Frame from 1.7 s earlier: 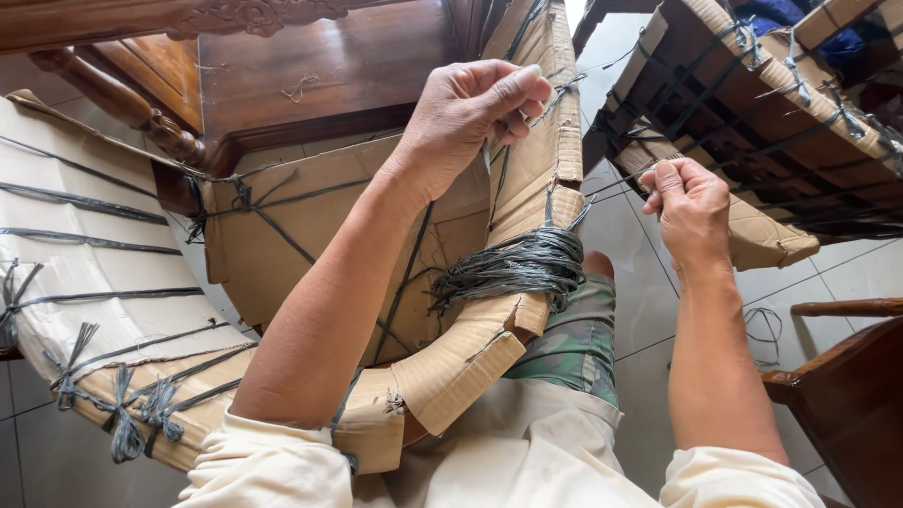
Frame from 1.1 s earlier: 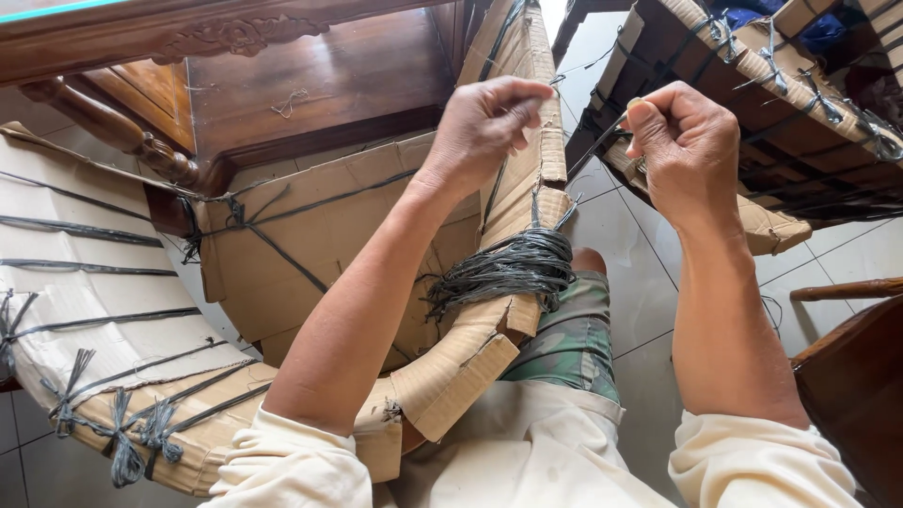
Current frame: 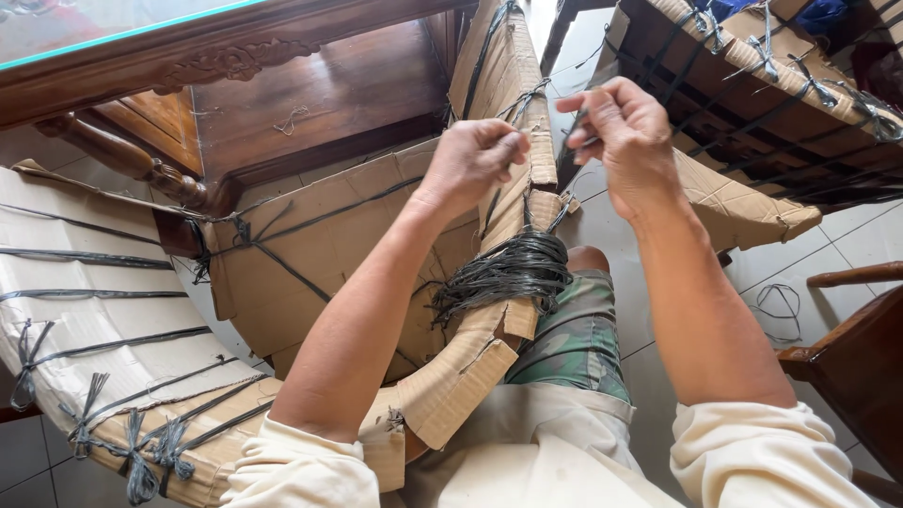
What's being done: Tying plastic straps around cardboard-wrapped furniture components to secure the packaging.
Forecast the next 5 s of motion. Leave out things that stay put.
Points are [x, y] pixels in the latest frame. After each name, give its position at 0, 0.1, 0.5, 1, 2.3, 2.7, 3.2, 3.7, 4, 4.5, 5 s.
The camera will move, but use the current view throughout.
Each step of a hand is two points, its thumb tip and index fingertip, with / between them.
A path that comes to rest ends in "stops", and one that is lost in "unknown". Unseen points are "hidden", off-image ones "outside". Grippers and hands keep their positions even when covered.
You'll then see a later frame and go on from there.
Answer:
black plastic strap: [573, 152] [580, 144] [625, 151] [544, 123] [537, 144] [524, 155] [539, 142] [549, 143] [548, 151] [549, 157] [557, 150]
left hand: [527, 145]/[528, 152] [502, 134]/[507, 148] [500, 115]/[502, 136] [555, 143]/[538, 158] [539, 116]/[531, 150] [522, 105]/[513, 115] [555, 159]/[528, 159] [534, 146]/[525, 164] [499, 107]/[496, 119] [519, 147]/[499, 149] [542, 125]/[542, 138]
right hand: [591, 91]/[587, 111] [621, 100]/[612, 119] [691, 99]/[674, 117] [538, 87]/[537, 92] [538, 154]/[541, 119] [548, 153]/[536, 144] [550, 138]/[545, 143] [569, 140]/[572, 143] [568, 153]/[570, 163] [571, 162]/[570, 176] [583, 153]/[581, 167]

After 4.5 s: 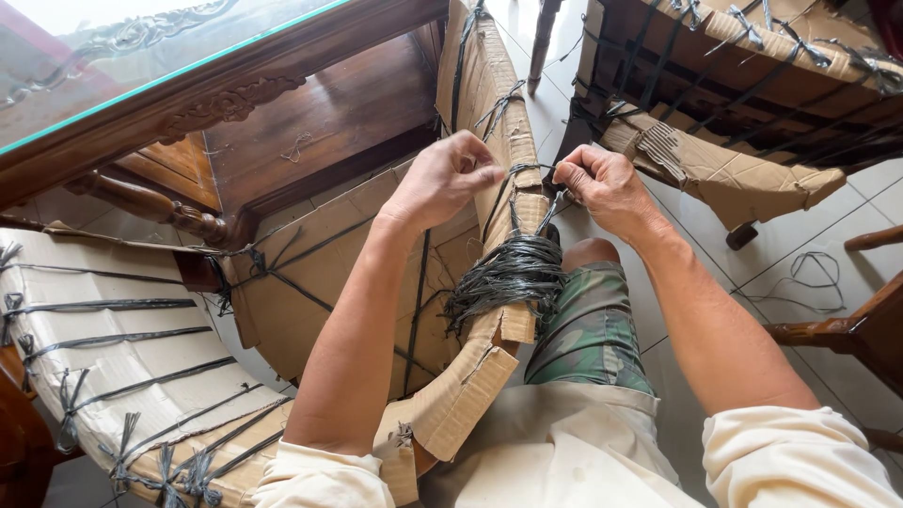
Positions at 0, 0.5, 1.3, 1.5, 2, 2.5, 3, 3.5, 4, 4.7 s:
black plastic strap: [533, 167] [541, 159] [535, 156] [539, 154] [532, 146] [535, 142] [532, 145] [529, 148] [531, 158] [532, 174]
left hand: [500, 161]/[482, 165] [516, 139]/[519, 150] [526, 113]/[548, 132] [552, 168]/[554, 149] [541, 150]/[536, 155] [541, 148]/[536, 145] [534, 137]/[522, 143] [525, 131]/[513, 147] [519, 136]/[518, 151] [515, 163]/[495, 155]
right hand: [557, 169]/[557, 181] [566, 158]/[567, 172] [559, 139]/[556, 156] [556, 141]/[553, 154] [546, 148]/[538, 159] [546, 143]/[544, 159] [544, 136]/[543, 153] [544, 132]/[543, 151] [555, 135]/[553, 154] [556, 179]/[556, 196]

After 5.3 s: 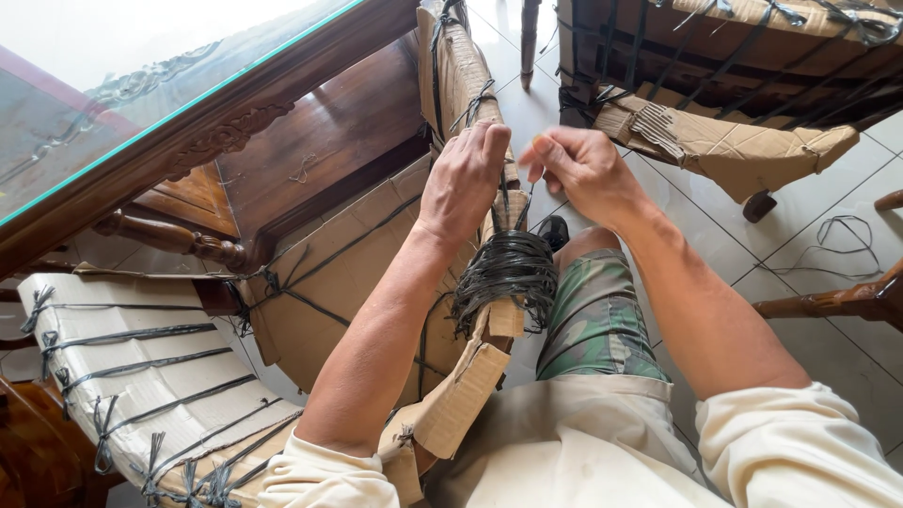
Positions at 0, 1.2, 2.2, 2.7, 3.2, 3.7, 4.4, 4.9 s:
bundle of black plastic straps: [508, 270] [508, 270] [520, 285] [529, 264] [506, 229] [511, 288] [522, 284] [518, 282]
left hand: [489, 155]/[500, 139] [483, 171]/[474, 165] [497, 319]/[490, 253] [487, 291]/[478, 286] [441, 250]/[430, 240] [465, 322]/[449, 308] [471, 319]/[461, 309] [472, 319]/[465, 305]
right hand: [533, 149]/[524, 174] [538, 156]/[535, 157] [555, 309]/[535, 272] [598, 273]/[579, 266] [585, 235]/[587, 231] [587, 297]/[568, 276] [604, 245]/[584, 233] [609, 225]/[607, 223]

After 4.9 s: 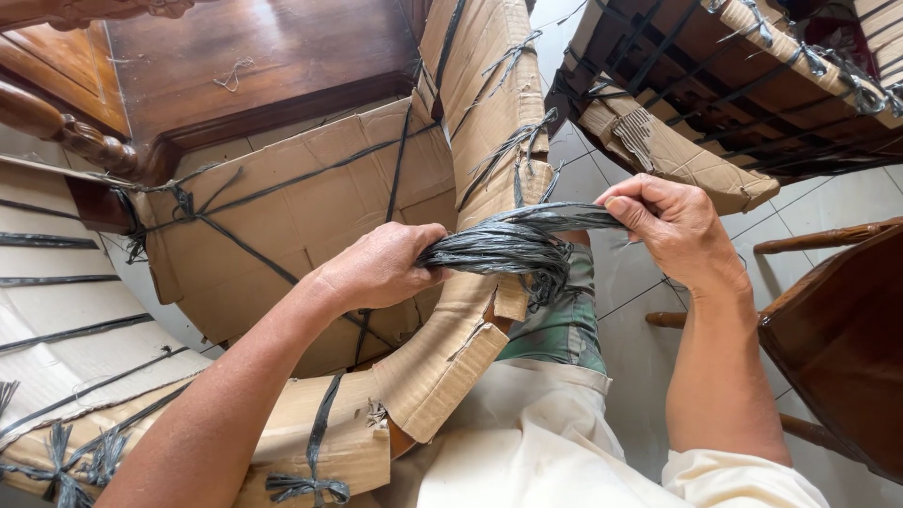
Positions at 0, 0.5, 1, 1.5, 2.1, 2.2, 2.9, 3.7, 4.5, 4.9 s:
bundle of black plastic straps: [501, 246] [501, 247] [503, 248] [502, 245] [502, 287] stops
black plastic strap: hidden [621, 228] [629, 231] [590, 209] [551, 148] [558, 119] [440, 37] outside [252, 72] [364, 40]
left hand: [450, 275]/[442, 259] [453, 269]/[450, 246] [455, 271]/[449, 250] [459, 272]/[484, 214] [551, 209]/[552, 134] [537, 176]/[537, 174] [147, 84]/[170, 123] outside/[14, 45] outside [309, 50]/[332, 77]
right hand: [609, 205]/[604, 203] [679, 176]/[637, 195] [677, 209]/[658, 199] [629, 209]/[618, 212] [597, 138]/[583, 131] [613, 105]/[608, 93] outside/[767, 23] [241, 208]/[270, 231] [330, 57]/[345, 79] [419, 20]/[421, 40]

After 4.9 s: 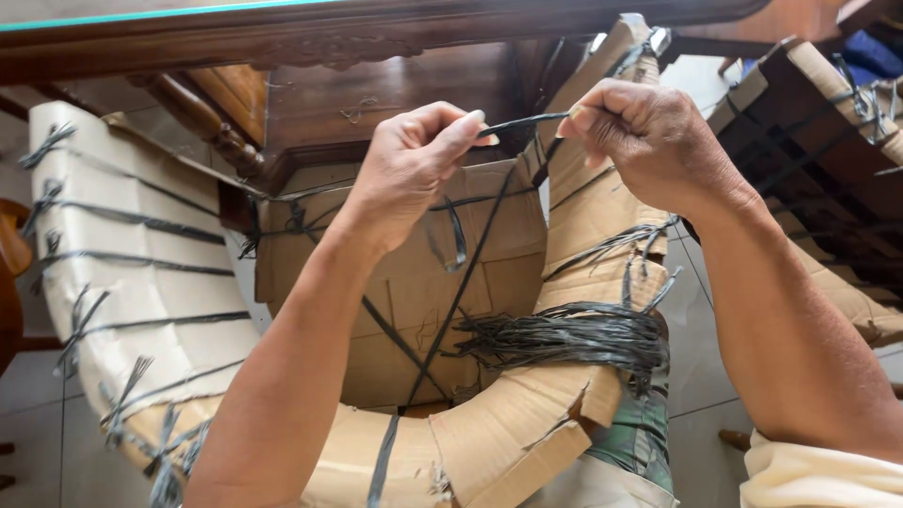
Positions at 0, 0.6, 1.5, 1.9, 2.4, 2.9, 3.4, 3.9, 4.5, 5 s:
black plastic strap: [525, 121] [523, 231] [530, 186] [567, 161] [690, 88] [649, 110] [655, 100] [652, 97] [631, 106] [610, 112]
left hand: [479, 122]/[487, 145] [520, 221]/[514, 228] [521, 162]/[489, 181] [579, 80]/[573, 108] [669, 125]/[674, 109] [649, 96]/[649, 99] [641, 100]/[634, 116] [649, 57]/[639, 58] [644, 44]/[629, 73] [623, 56]/[616, 69]
right hand: [579, 115]/[572, 129] [620, 226]/[605, 222] [680, 165]/[672, 194] [742, 132]/[728, 149] [746, 84]/[724, 102] [677, 86]/[668, 102] [749, 42]/[717, 74] [720, 72]/[706, 83] [650, 94]/[648, 95] [635, 114]/[635, 99]

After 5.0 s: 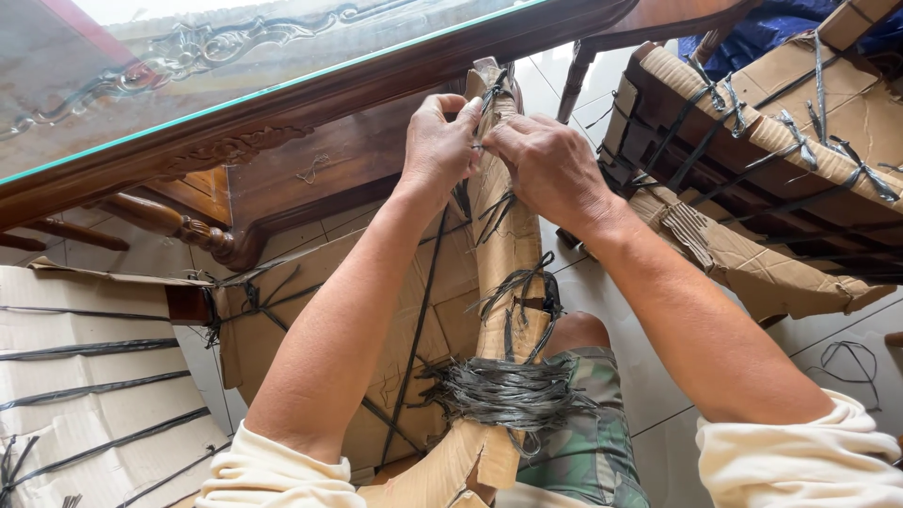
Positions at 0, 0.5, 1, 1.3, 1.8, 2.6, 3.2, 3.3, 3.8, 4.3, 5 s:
black plastic strap: [480, 145] [501, 135] [494, 120] [502, 123] [509, 122] [519, 112] [512, 126] [508, 128] [508, 129] [514, 131] [517, 131]
left hand: [478, 96]/[480, 106] [514, 150]/[522, 95] [453, 87]/[452, 121] [431, 71]/[446, 121] [509, 124]/[509, 112] [515, 104]/[508, 101] [513, 103]/[506, 102] [510, 103]/[503, 100] [499, 125]/[488, 83] [507, 125]/[498, 83] [504, 120]/[492, 82]
right hand: [495, 144]/[489, 132] [514, 123]/[499, 130] [538, 126]/[541, 138] [527, 135]/[526, 148] [518, 113]/[525, 126] [555, 109]/[545, 118] [526, 132]/[528, 127] [523, 136]/[519, 129] [527, 140]/[511, 125] [521, 136]/[515, 124] [517, 107]/[519, 109]

